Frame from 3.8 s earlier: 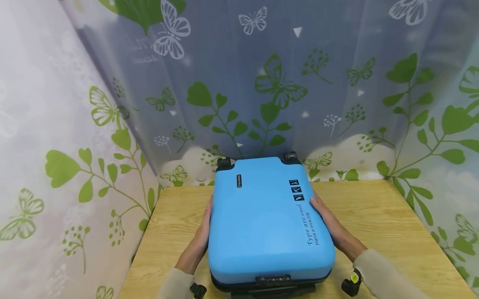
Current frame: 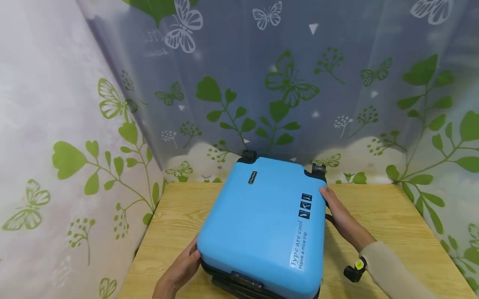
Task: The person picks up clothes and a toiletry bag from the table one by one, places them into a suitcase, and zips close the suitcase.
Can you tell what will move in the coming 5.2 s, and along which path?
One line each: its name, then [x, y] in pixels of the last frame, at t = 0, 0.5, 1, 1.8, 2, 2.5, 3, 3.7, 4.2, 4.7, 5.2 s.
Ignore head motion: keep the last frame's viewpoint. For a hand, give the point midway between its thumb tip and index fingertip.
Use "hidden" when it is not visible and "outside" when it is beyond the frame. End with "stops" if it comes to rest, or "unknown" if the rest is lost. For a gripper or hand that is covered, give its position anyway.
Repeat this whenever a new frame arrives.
light blue hard-shell suitcase: [266, 223] [268, 222] [267, 223] [268, 223] [268, 223] [271, 219] [271, 217] [271, 217] [272, 215] [275, 211] [274, 210]
left hand: [209, 229] [209, 219] [207, 214] [199, 218] [199, 217] [204, 198] [209, 186] [210, 208] [212, 204] [217, 192] [216, 194]

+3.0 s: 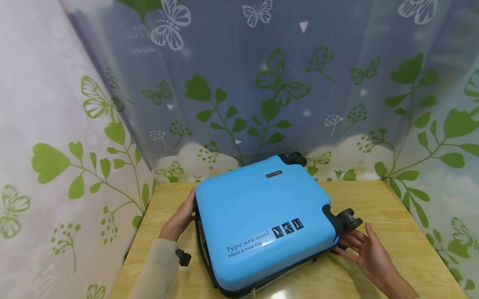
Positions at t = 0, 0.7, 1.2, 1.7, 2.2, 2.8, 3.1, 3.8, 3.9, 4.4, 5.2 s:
light blue hard-shell suitcase: [263, 216] [264, 216] [264, 214] [267, 210] [266, 209] [264, 208] [264, 208] [264, 205] [265, 204] [271, 196] [273, 193]
left hand: [200, 186] [201, 208] [203, 204] [208, 192] [208, 194] [205, 196] [205, 196] [207, 192] [209, 190] [218, 181] [219, 178]
right hand: [349, 218] [327, 194] [324, 199] [325, 209] [325, 208] [322, 204] [320, 199] [321, 198] [322, 198] [326, 193] [326, 186]

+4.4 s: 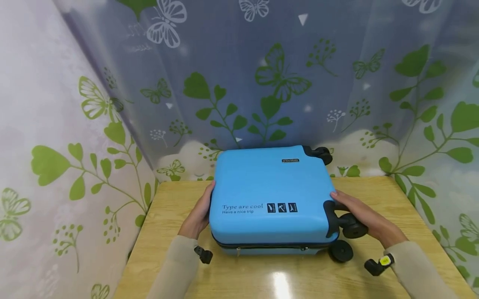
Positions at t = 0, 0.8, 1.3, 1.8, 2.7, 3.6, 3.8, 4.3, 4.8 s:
left hand: [219, 179] [220, 176] [215, 190] [220, 201] [243, 242] [223, 245] [213, 238] [212, 215] [213, 203]
right hand: [329, 190] [329, 183] [305, 188] [290, 199] [279, 209] [280, 210] [280, 210] [280, 211] [281, 205]

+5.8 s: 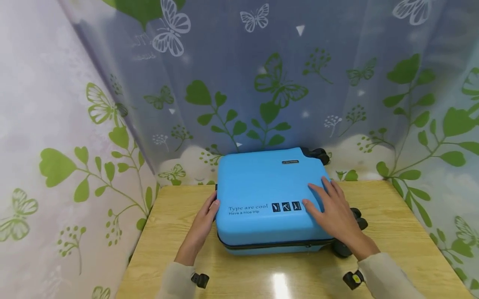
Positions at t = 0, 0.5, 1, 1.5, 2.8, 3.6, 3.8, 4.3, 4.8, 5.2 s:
light blue hard-shell suitcase: [275, 195] [279, 198] [280, 199] [280, 200] [273, 215] stops
left hand: [219, 193] [222, 195] [225, 171] [228, 164] [217, 195] [209, 213] [214, 234] [234, 263] stops
right hand: [304, 190] [308, 190] [311, 205] [312, 211] [323, 210] [302, 213] [292, 217] [271, 230] [261, 241] [269, 242]

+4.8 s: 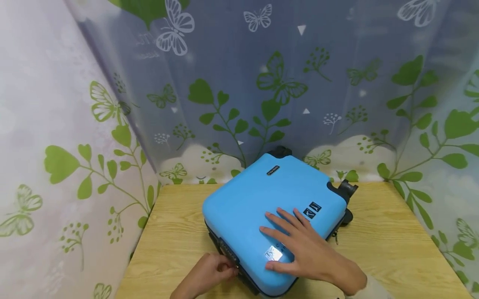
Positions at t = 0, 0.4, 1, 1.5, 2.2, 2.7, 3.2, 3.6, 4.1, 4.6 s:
left hand: [238, 266] [235, 265] [232, 261] [208, 229] [205, 213] [210, 200] [216, 186] [220, 184] [217, 192] [212, 207]
right hand: [263, 240] [270, 240] [276, 232] [277, 233] [277, 232] [277, 232] [289, 219] [319, 208] [321, 206] [315, 198]

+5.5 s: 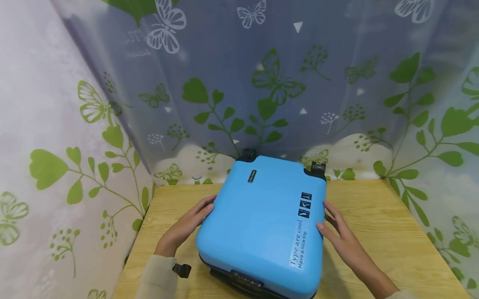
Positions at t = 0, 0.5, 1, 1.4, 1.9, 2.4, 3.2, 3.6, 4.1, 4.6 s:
left hand: [216, 198] [217, 198] [215, 208] [212, 214] [210, 221] [210, 248] [207, 256] [206, 230] [208, 211] [209, 179]
right hand: [316, 206] [315, 214] [311, 201] [306, 192] [303, 197] [297, 219] stops

